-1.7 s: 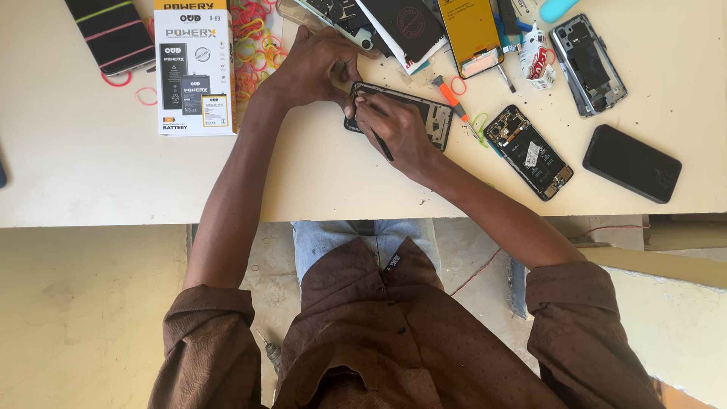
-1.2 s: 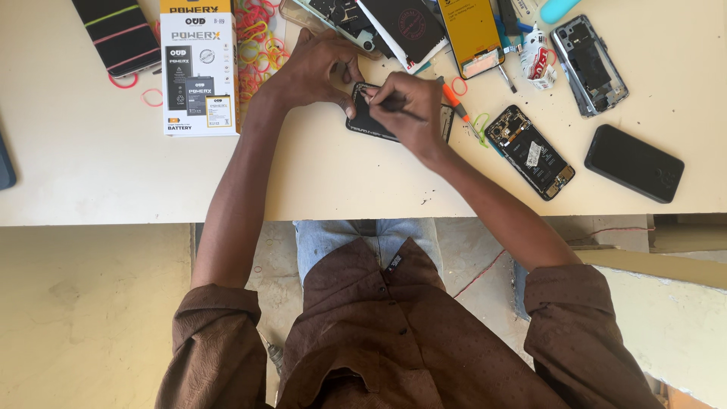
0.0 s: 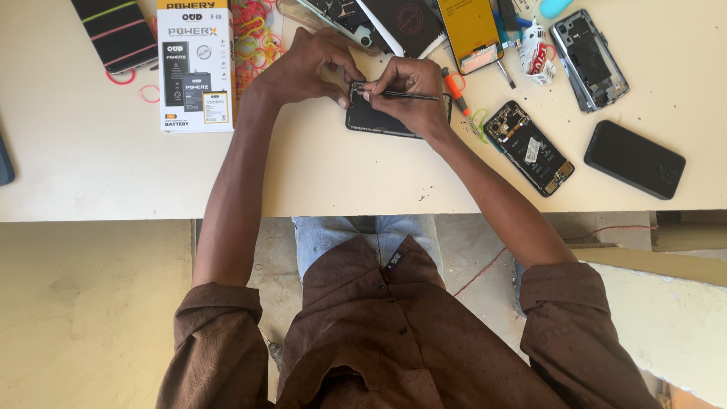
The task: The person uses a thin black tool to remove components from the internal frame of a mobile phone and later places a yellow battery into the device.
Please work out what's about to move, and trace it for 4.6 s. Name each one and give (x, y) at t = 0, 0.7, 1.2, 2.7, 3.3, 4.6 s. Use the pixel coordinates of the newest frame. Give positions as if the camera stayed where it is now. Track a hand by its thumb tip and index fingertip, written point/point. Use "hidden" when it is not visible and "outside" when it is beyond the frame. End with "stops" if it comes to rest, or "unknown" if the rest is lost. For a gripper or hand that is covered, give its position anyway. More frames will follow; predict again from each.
thin black tweezers: (401, 95) (404, 94) (401, 97) (382, 126) (387, 122) (412, 85)
left hand: (346, 110)/(356, 83) (346, 110)/(350, 87) (348, 111)/(349, 86) (348, 109)/(352, 83) (345, 89)/(352, 81) (343, 67)/(351, 66)
right hand: (368, 96)/(379, 93) (369, 98)/(380, 94) (367, 97)/(378, 97) (361, 107)/(366, 110) (364, 107)/(368, 108) (383, 74)/(394, 77)

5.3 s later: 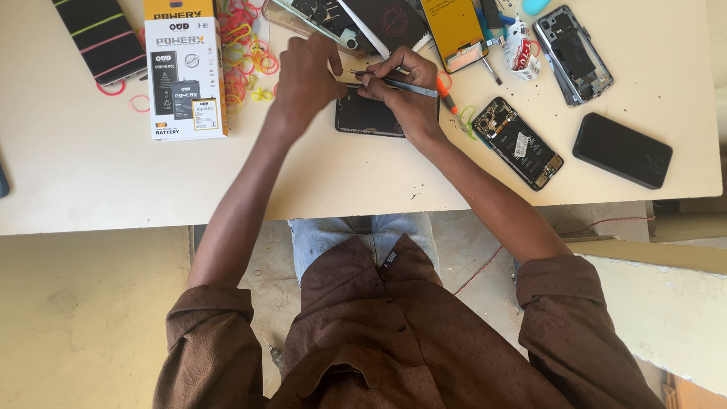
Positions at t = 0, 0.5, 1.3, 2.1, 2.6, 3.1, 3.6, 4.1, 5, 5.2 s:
black and silver phone frame: (386, 112) (386, 113) (385, 110) (386, 112) (385, 111) (388, 115) (382, 114) (382, 123) (374, 91) (374, 92)
thin black tweezers: (398, 84) (399, 84) (396, 83) (414, 64) (410, 65) (410, 68) (451, 38) (463, 22) (431, 66) (429, 67)
left hand: (340, 87)/(333, 63) (337, 100)/(339, 54) (333, 83)/(323, 38) (343, 89)/(343, 77) (335, 76)/(339, 78) (361, 93)/(343, 86) (366, 86)/(370, 75) (405, 116)/(391, 90) (385, 53)/(380, 19) (385, 50)/(383, 27)
right hand: (367, 77)/(377, 77) (365, 78)/(377, 77) (366, 79)/(377, 76) (386, 60)/(395, 57) (383, 61)/(390, 58) (378, 64)/(388, 62) (424, 32)/(437, 22) (439, 17)/(446, 6) (400, 54)/(411, 49) (398, 54)/(407, 50)

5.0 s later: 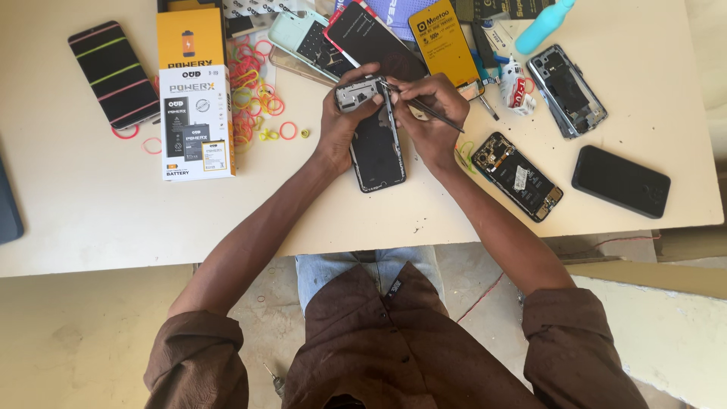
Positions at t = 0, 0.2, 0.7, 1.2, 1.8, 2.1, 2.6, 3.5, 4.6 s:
black and silver phone frame: (373, 134) (373, 135) (371, 141) (369, 145) (369, 152) stops
left hand: (382, 99)/(377, 69) (382, 97)/(380, 75) (376, 93)/(379, 82) (381, 97)/(384, 86) (380, 105)/(389, 96) (380, 109)/(385, 99) (380, 107)/(383, 97) stops
right hand: (396, 99)/(406, 95) (394, 99)/(403, 96) (394, 98)/(403, 97) (398, 99)/(406, 98) (400, 104)/(410, 105) stops

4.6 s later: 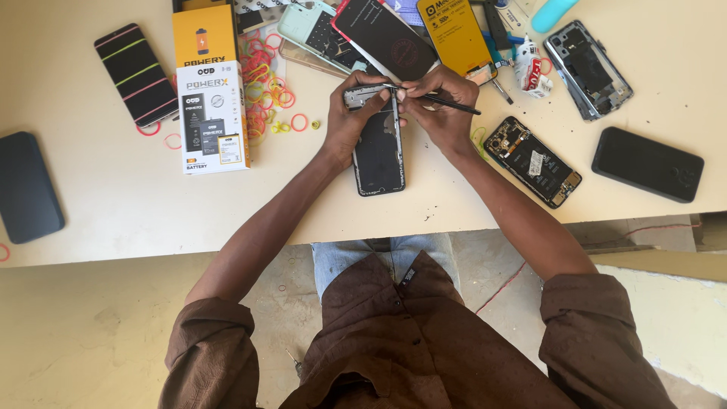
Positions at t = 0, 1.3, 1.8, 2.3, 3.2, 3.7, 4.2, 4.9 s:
left hand: (388, 91)/(383, 87) (396, 97)/(390, 89) (395, 99)/(387, 89) (393, 100)/(388, 87) (391, 97)/(384, 85) (392, 100)/(383, 90) (392, 102)/(385, 91) (371, 90)/(372, 82)
right hand: (404, 96)/(415, 95) (394, 95)/(403, 94) (395, 97)/(404, 96) (397, 98)/(406, 95) (396, 96)/(404, 96) (394, 98)/(402, 98) (395, 95)/(405, 94) (394, 99)/(400, 101)

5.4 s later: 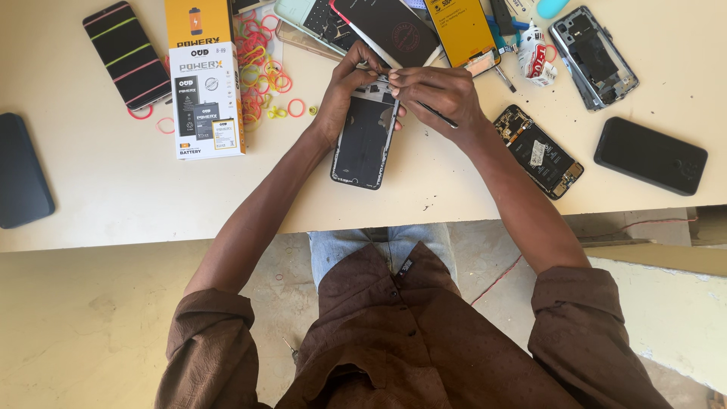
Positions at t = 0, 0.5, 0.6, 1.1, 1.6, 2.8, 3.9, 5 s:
right hand: (402, 97)/(399, 94) (400, 99)/(400, 96) (401, 99)/(401, 97) (402, 94)/(398, 90) (402, 90)/(398, 88) (405, 85)/(402, 86) (398, 80)/(393, 68) (392, 71)/(394, 67)

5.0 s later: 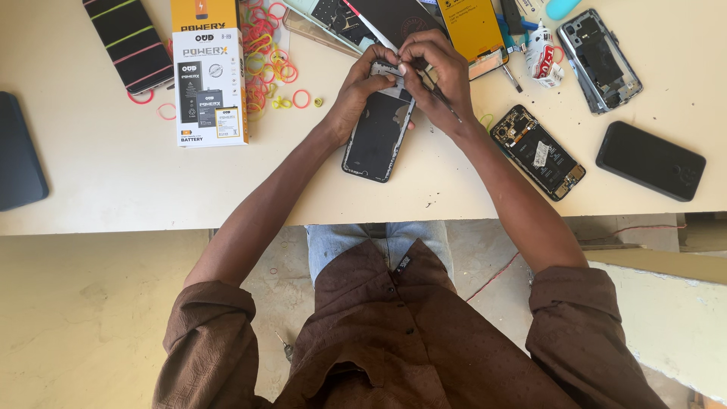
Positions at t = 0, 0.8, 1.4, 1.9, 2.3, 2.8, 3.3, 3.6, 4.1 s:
thin black tweezers: (435, 93) (442, 89) (444, 87) (449, 90) (455, 87) (466, 82) (474, 80) (480, 80) (483, 78)
right hand: (403, 64)/(405, 60) (406, 65)/(405, 62) (410, 67)/(409, 63) (413, 67)/(414, 63) (420, 63)/(419, 58) (430, 55)/(427, 56) (438, 55)/(436, 55) (444, 55)/(439, 54) (450, 55)/(447, 53)

